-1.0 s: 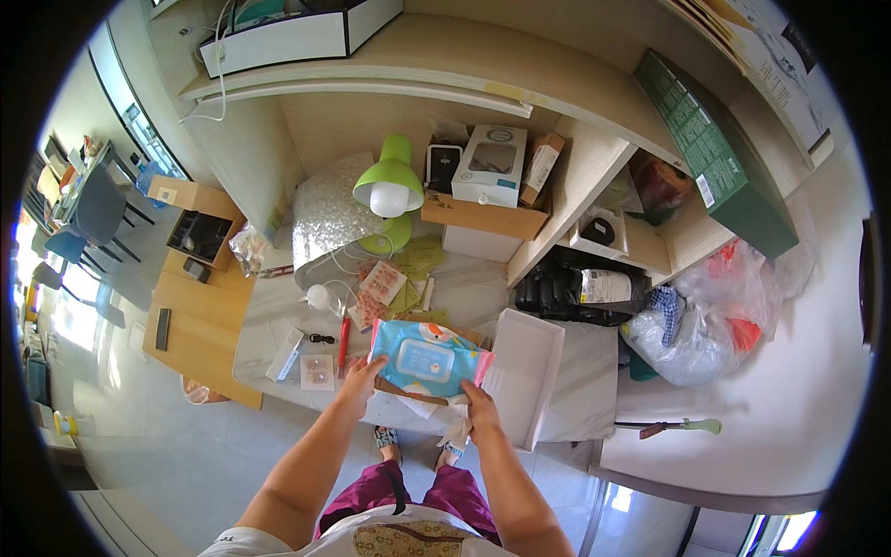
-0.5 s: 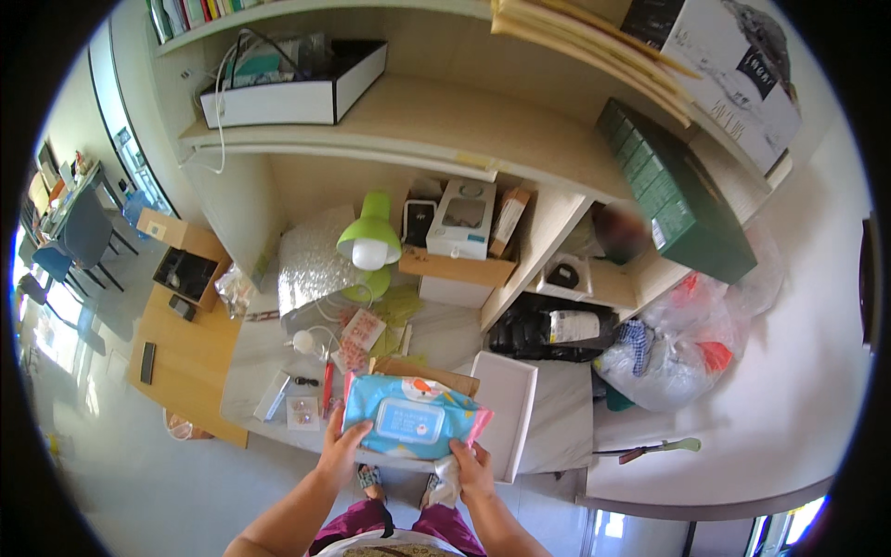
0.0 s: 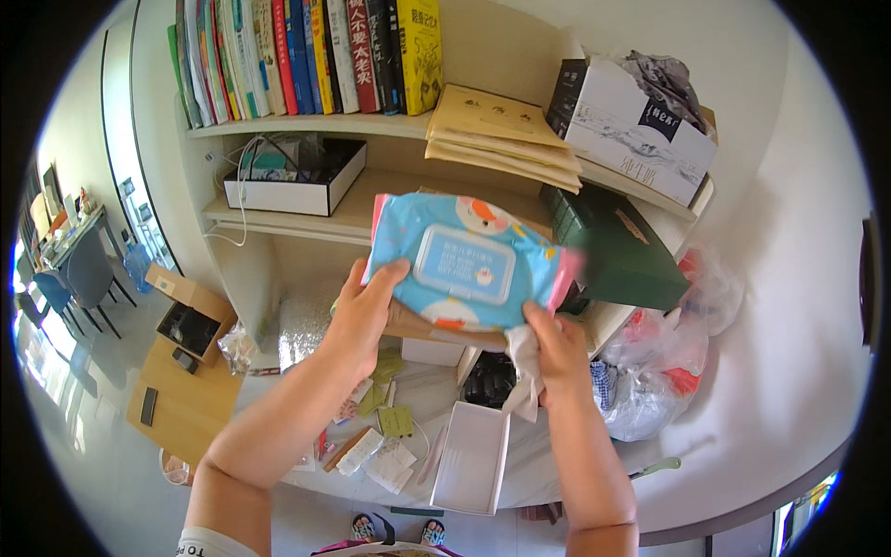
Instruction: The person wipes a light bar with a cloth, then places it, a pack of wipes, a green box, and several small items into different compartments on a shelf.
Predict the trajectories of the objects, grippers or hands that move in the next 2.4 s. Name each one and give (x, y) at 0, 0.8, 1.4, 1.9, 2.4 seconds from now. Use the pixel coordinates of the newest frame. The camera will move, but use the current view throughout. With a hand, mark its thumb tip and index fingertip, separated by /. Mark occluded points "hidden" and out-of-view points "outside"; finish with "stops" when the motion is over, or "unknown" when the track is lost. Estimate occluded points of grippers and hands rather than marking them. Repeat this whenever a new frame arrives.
blue pack of wet wipes: (469, 262) (498, 188) (502, 174) (505, 163) (544, 157)
brown cardboard box with white label: (445, 326) (487, 229) (498, 203) (504, 193) (516, 185)
crumpled white cloth: (523, 370) (531, 258) (523, 265) (517, 271) (408, 516)
left hand: (403, 268)/(395, 261) (458, 171)/(449, 197) (468, 213)/(444, 197) (464, 207)/(454, 182) (356, 488)/(348, 473)
right hand: (530, 307)/(518, 314) (559, 209)/(567, 216) (514, 222)/(535, 185) (515, 229)/(546, 186) (417, 485)/(419, 498)

